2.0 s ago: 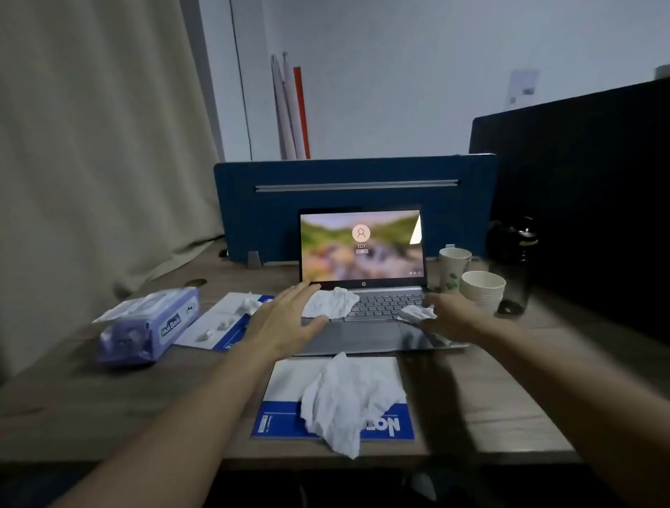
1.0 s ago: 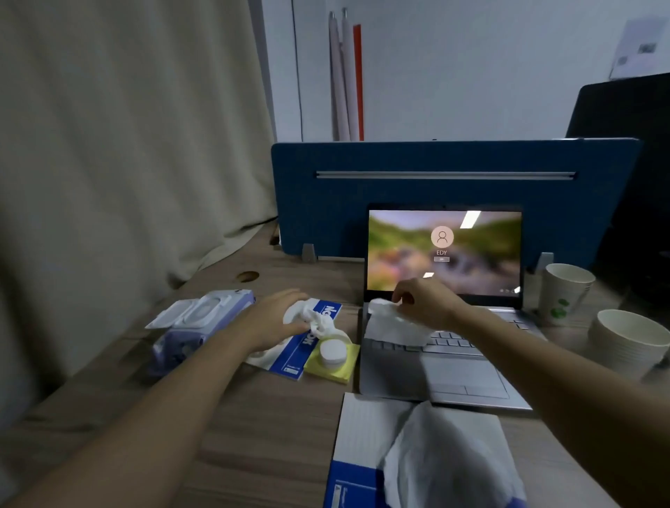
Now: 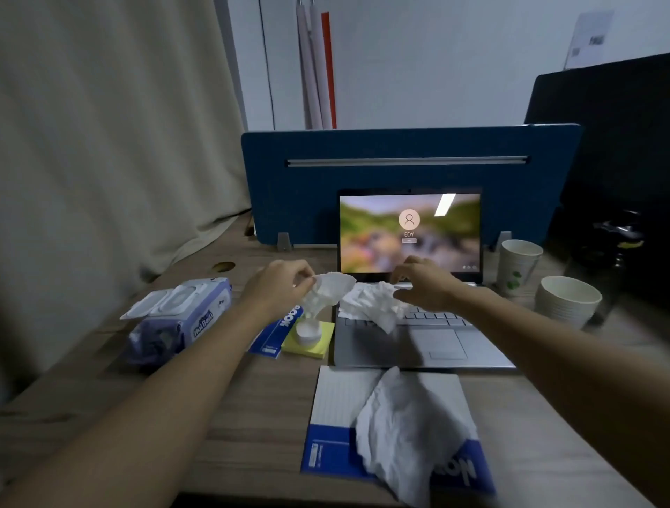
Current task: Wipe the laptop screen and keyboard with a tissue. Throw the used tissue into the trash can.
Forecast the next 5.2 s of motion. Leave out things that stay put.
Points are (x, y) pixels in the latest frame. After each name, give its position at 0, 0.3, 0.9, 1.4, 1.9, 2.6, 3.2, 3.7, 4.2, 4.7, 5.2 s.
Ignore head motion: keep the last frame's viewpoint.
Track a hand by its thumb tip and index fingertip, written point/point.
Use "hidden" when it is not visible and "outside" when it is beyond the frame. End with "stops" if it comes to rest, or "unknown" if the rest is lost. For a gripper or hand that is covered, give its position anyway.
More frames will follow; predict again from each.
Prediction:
crumpled white tissue: (373, 304) (385, 305) (379, 311) (377, 303) (370, 302) (358, 290) (417, 318) outside outside outside outside
large white tissue: (406, 432) (406, 432) (415, 425) (378, 364) (314, 292) (311, 287) (390, 316) outside outside outside outside
small white tissue: (328, 290) (386, 356) hidden hidden hidden hidden hidden hidden hidden hidden hidden
left hand: (314, 276)/(312, 281) (362, 322)/(359, 324) (411, 432)/(404, 360) (369, 353)/(372, 343) (301, 285)/(306, 276) (319, 272)/(311, 270) (394, 309)/(392, 294) (619, 476)/(604, 413) outside outside outside
right hand: (394, 294)/(392, 283) (421, 306)/(418, 293) (435, 331)/(431, 316) (406, 323)/(403, 307) (376, 307)/(380, 275) (376, 290)/(379, 286) (412, 307)/(412, 281) (661, 485)/(628, 447) outside outside outside

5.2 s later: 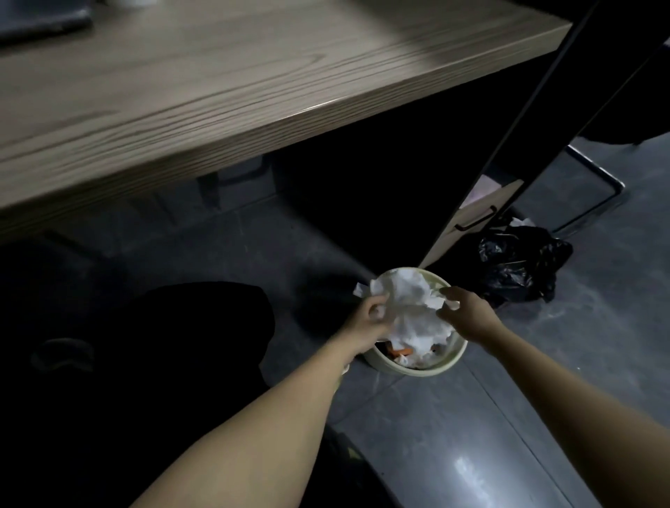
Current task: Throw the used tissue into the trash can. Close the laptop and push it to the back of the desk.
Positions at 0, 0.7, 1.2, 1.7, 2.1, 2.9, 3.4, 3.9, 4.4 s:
crumpled white tissue: (412, 312) (387, 345) (387, 345) (387, 345) hidden hidden hidden hidden hidden
large white tissue: (409, 312) (385, 345) (385, 345) (385, 345) hidden hidden hidden hidden hidden
silver HP laptop: (40, 17) (40, 17) (40, 17) (40, 17) (40, 17) (40, 17) outside outside outside
left hand: (395, 324)/(388, 300) (351, 299)/(353, 280) (285, 262)/(288, 235) outside outside outside outside outside outside
right hand: (438, 311)/(440, 292) (400, 294)/(398, 282) (307, 243)/(310, 247) (78, 97)/(77, 96) outside outside outside outside outside

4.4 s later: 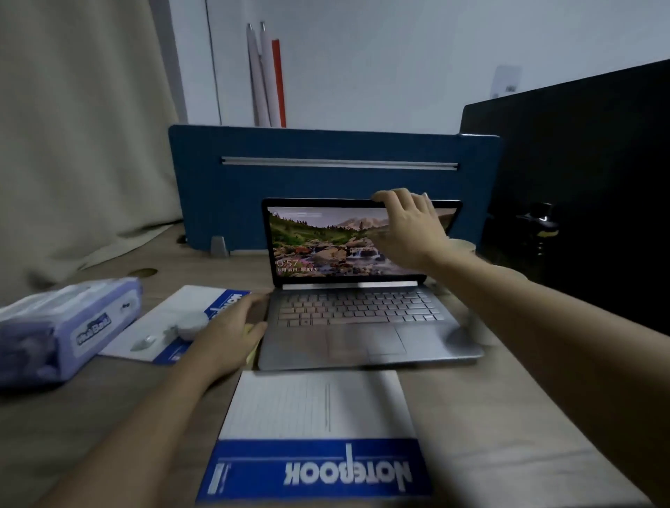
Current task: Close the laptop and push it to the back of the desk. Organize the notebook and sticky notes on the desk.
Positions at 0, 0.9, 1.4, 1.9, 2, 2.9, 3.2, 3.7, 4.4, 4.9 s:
silver HP laptop: (358, 288) (364, 329) (356, 301) (347, 272) (346, 268) (346, 266) (335, 274) stops
blue and white notebook: (318, 432) (318, 432) (318, 432) (318, 432) (318, 432) (318, 432) (318, 432) (322, 440) (301, 317) (306, 280)
white earbud charging case: (192, 326) (192, 326) (192, 326) (192, 326) (192, 326) (192, 326) (192, 326) (192, 326) (190, 326) (215, 321)
left hand: (266, 321)/(265, 292) (261, 341)/(266, 322) (286, 332)/(281, 301) (288, 303)/(285, 289) (289, 297)/(287, 277) (290, 297)/(291, 285) (292, 328)/(294, 323) (294, 425)/(267, 393) (185, 342)/(181, 311) (224, 325)/(215, 305)
right hand: (374, 231)/(374, 192) (382, 358)/(371, 332) (374, 324)/(365, 306) (363, 298)/(355, 281) (361, 294)/(354, 277) (368, 303)/(366, 287) (361, 343)/(359, 317) (352, 422)/(352, 385) (345, 316)/(348, 319) (341, 283)/(347, 291)

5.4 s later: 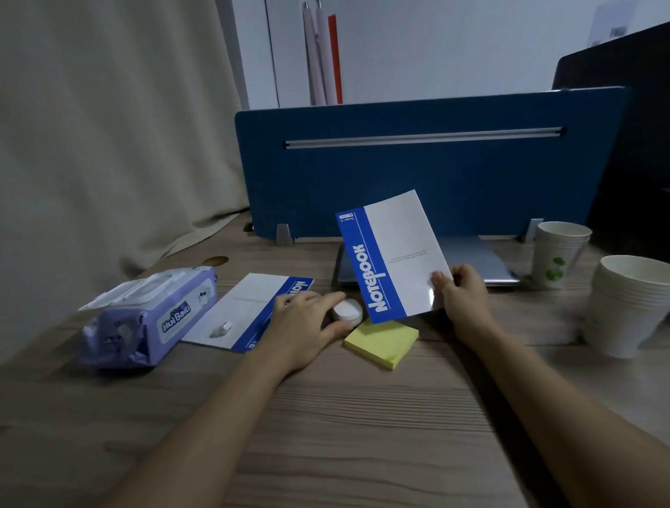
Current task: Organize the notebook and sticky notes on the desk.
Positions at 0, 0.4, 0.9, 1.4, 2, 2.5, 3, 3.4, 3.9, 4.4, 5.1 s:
blue and white notebook: (395, 257) (392, 258) (391, 261) (342, 293) (294, 296) (260, 301) (266, 312) (267, 312) (282, 296) (297, 280) (307, 271)
blue and white notebook: (251, 310) (251, 310) (251, 310) (251, 310) (251, 310) (251, 310) (251, 310) (268, 301) (285, 291) (299, 283) (308, 273)
white earbud: (221, 330) (257, 332) (306, 335) (316, 343) stops
left hand: (352, 316)/(343, 289) (248, 323)/(242, 292) (310, 334)/(317, 317) (270, 290)/(273, 280) (229, 296)/(236, 295) (218, 295)/(191, 289) (277, 326)/(255, 310) (285, 350)/(246, 308) (310, 324)/(269, 293) (298, 300)/(273, 284) (301, 291)/(289, 272)
right hand: (436, 270)/(439, 275) (435, 270)/(437, 273) (434, 272)/(436, 277) (401, 281)/(390, 274) (403, 278)/(398, 275) (408, 284)/(400, 279) (408, 284)/(400, 282) (411, 283)/(401, 282) (414, 283)/(404, 283) (409, 283)/(402, 270) (398, 279)/(392, 272)

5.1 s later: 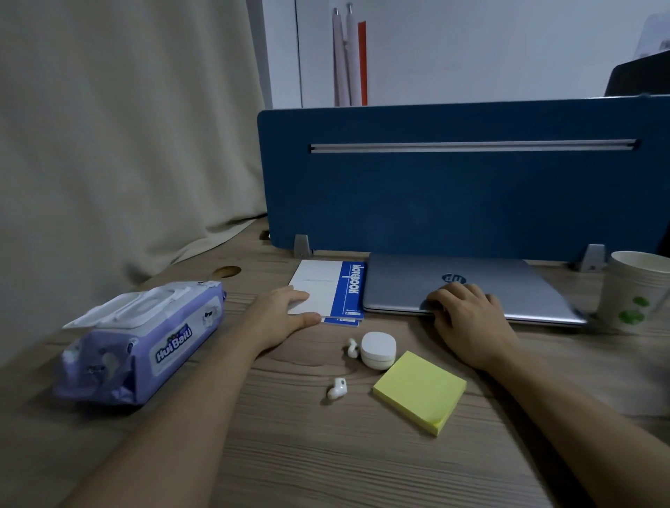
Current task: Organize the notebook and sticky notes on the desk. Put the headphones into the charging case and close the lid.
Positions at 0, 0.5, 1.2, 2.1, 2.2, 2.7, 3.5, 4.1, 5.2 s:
white earbud charging case: (378, 350) (378, 350) (378, 350) (380, 348) (388, 346) (391, 350) (387, 356) (322, 311) (329, 335)
white earbud: (352, 348) (352, 348) (352, 348) (352, 348) (352, 348) (352, 348) (352, 348) (352, 348) (336, 338)
left hand: (319, 314)/(305, 291) (323, 304)/(297, 282) (327, 310)/(321, 286) (388, 366)/(387, 322) (393, 368)/(391, 325) (391, 366)/(394, 322) (379, 371)/(389, 332) (302, 298)/(313, 285) (324, 303)/(342, 312)
right hand: (434, 308)/(426, 299) (431, 308)/(425, 299) (437, 322)/(430, 306) (426, 345)/(409, 342) (425, 342)/(409, 337) (424, 356)/(403, 344) (414, 370)/(390, 342) (411, 349)/(405, 340) (348, 338)/(339, 336)

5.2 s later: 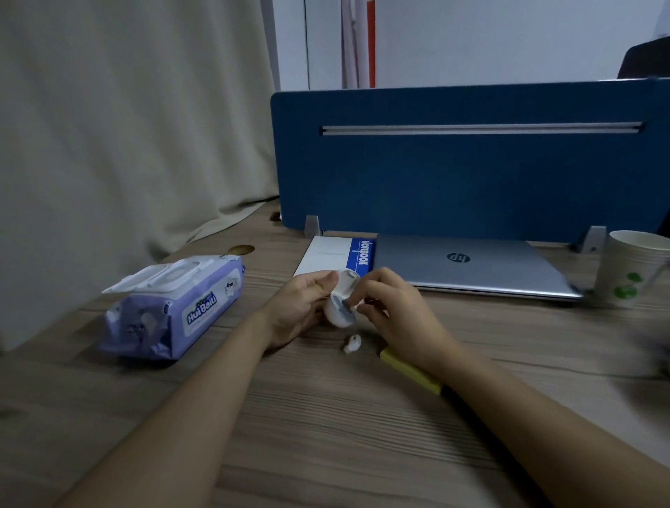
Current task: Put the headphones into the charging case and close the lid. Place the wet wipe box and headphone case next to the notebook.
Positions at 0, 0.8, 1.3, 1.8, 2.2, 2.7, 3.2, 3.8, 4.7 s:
white earbud charging case: (340, 304) (321, 286) (351, 314) (345, 305) (349, 310) (351, 313) (348, 317) (348, 317) hidden
white earbud: (348, 305) (323, 285) (334, 294) (345, 304) hidden hidden hidden hidden hidden
white earbud: (353, 344) (354, 341) (355, 310) (352, 311) hidden hidden hidden hidden hidden
purple wet wipes pack: (175, 306) (175, 306) (175, 306) (175, 306) (175, 306) (175, 306) (175, 306) (185, 301) (227, 288)
left hand: (336, 274)/(352, 284) (309, 265)/(321, 260) (350, 284)/(362, 280) (337, 282)/(349, 274) (347, 317)/(354, 293) (342, 309)/(345, 280) (280, 339)/(281, 308) (147, 311)/(101, 290) (237, 314)/(226, 275)
right hand: (359, 305)/(350, 303) (351, 347)/(344, 341) (360, 313)/(351, 303) (372, 302)/(357, 292) (391, 290)/(379, 286) (390, 294)/(379, 290) (340, 331)/(334, 312) (280, 349)/(282, 321) (321, 314)/(324, 298)

